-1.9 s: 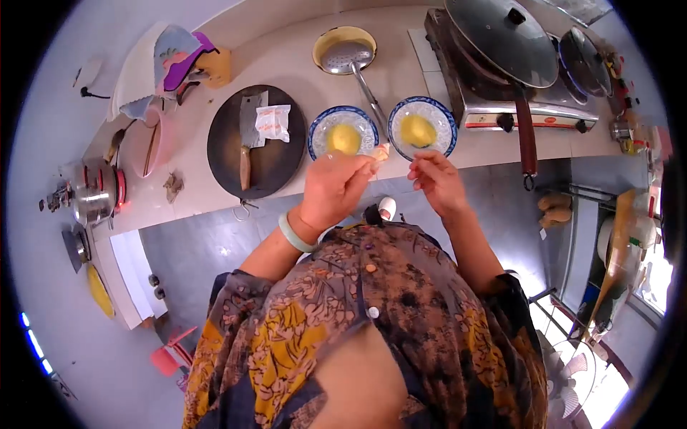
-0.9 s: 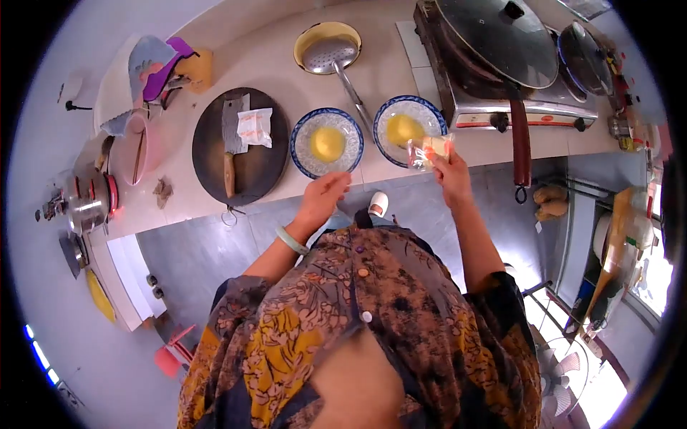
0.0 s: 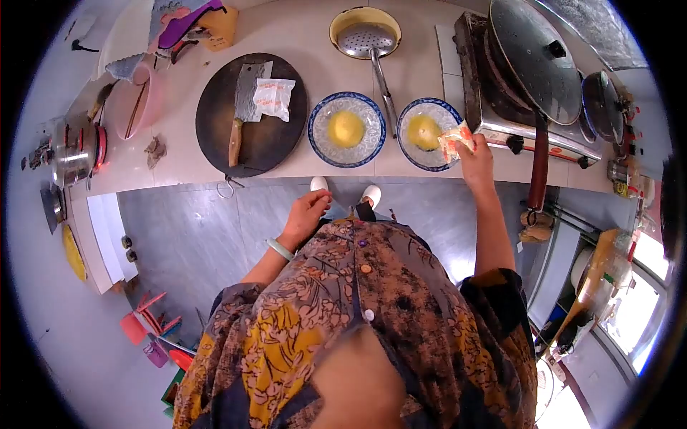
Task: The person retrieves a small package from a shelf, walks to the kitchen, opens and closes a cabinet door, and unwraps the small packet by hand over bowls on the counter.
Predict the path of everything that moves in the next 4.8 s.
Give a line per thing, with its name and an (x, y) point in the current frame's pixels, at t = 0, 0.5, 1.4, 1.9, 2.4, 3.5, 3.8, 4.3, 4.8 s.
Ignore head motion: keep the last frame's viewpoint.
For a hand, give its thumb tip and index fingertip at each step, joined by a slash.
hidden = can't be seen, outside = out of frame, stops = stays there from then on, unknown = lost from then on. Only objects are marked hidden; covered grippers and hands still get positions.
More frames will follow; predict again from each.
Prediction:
small clear plastic seasoning packet with orange print: (455, 142) (449, 144) (449, 151) (447, 161) (448, 154) (444, 153) stops
left hand: (326, 198)/(330, 197) (325, 203)/(330, 203) (438, 159)/(444, 159) (434, 158)/(437, 160) (436, 157)/(442, 160) (435, 154)/(443, 161) (436, 156)/(443, 162) (435, 155)/(443, 164) (432, 154)/(437, 164)
right hand: (459, 143)/(466, 138) (453, 138)/(458, 136) (466, 140)/(460, 138) (459, 153)/(455, 151) stops

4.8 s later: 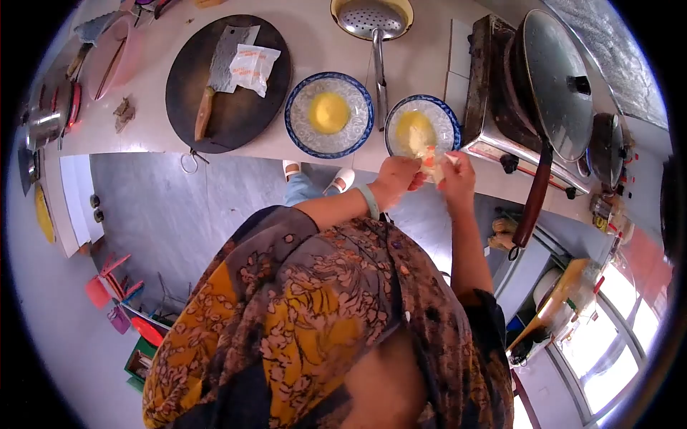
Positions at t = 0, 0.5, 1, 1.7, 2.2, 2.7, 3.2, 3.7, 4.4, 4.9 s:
small clear plastic seasoning packet with orange print: (432, 164) (430, 163) (427, 166) (430, 169) (429, 174) (433, 182) (382, 158) (332, 130) (338, 127) (342, 127)
left hand: (420, 158)/(424, 170) (428, 166)/(428, 166) (420, 157)/(426, 164) (421, 162)/(426, 173) (421, 165)/(423, 177) (424, 180)/(423, 184) (360, 161)/(369, 167) (323, 147)/(332, 150) (326, 144)/(331, 152) (330, 142)/(337, 151)
right hand: (444, 158)/(445, 156) (448, 159)/(445, 156) (437, 165)/(437, 165) (443, 161)/(438, 171) (442, 171)/(439, 178) (442, 188)/(438, 186) (402, 162)/(396, 167) (344, 114)/(353, 128) (347, 112)/(355, 127) (351, 112)/(357, 126)

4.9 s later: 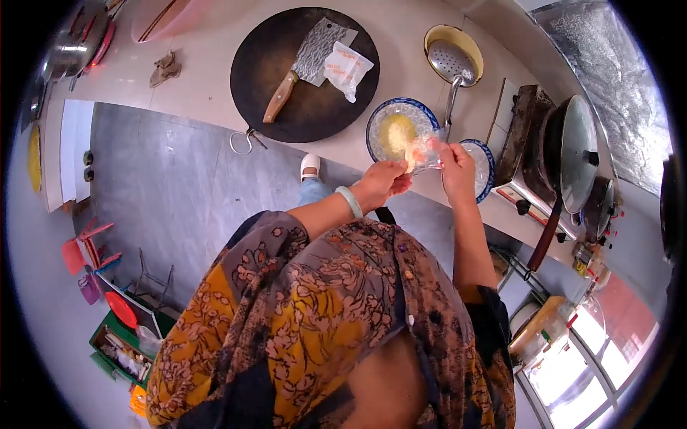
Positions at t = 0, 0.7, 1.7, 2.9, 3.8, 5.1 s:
small clear plastic seasoning packet with orange print: (423, 153) (425, 158) (427, 170) (479, 189) (483, 184) (492, 186)
left hand: (406, 162)/(408, 171) (403, 164)/(406, 174) (409, 176)/(406, 188) (460, 189)/(456, 201) (471, 199)/(473, 209) (475, 206)/(479, 212)
right hand: (439, 145)/(438, 157) (446, 156)/(442, 163) (446, 165)/(439, 169) (492, 196)/(492, 192) (502, 171)/(501, 170) (492, 199)/(493, 199)

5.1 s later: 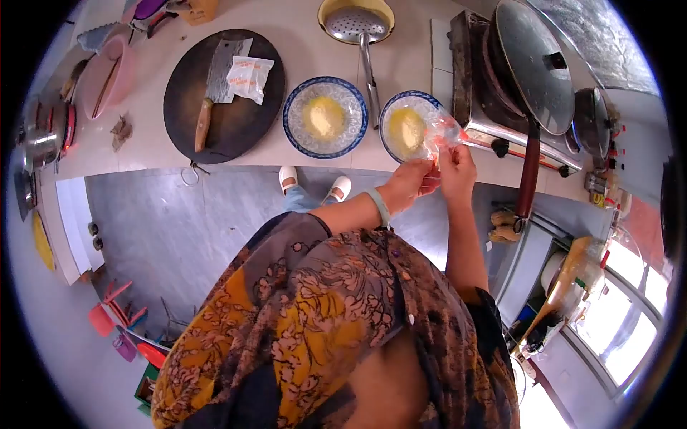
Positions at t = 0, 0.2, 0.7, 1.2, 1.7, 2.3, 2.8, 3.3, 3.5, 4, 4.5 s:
small clear plastic seasoning packet with orange print: (441, 133) (444, 128) (427, 135) (422, 126) (431, 138) (432, 135) (426, 122) (429, 136) (428, 135) (432, 125) (417, 133)
left hand: (430, 162)/(437, 168) (429, 172)/(434, 179) (416, 135)/(428, 122) (411, 123)/(403, 120) (420, 135)/(414, 130) (418, 136)/(413, 134) (412, 118)/(406, 121) (411, 131)/(405, 129) (412, 127)/(409, 123) (414, 121)/(415, 121) (403, 132)/(399, 126)
right hand: (445, 148)/(447, 148) (446, 141)/(452, 139) (434, 142)/(438, 136) (448, 168)/(455, 158) (439, 154)/(453, 127) (427, 159)/(435, 129) (446, 153)/(459, 132) (455, 144)/(467, 117) (439, 150)/(453, 119) (459, 147)/(464, 146) (431, 156)/(437, 155)

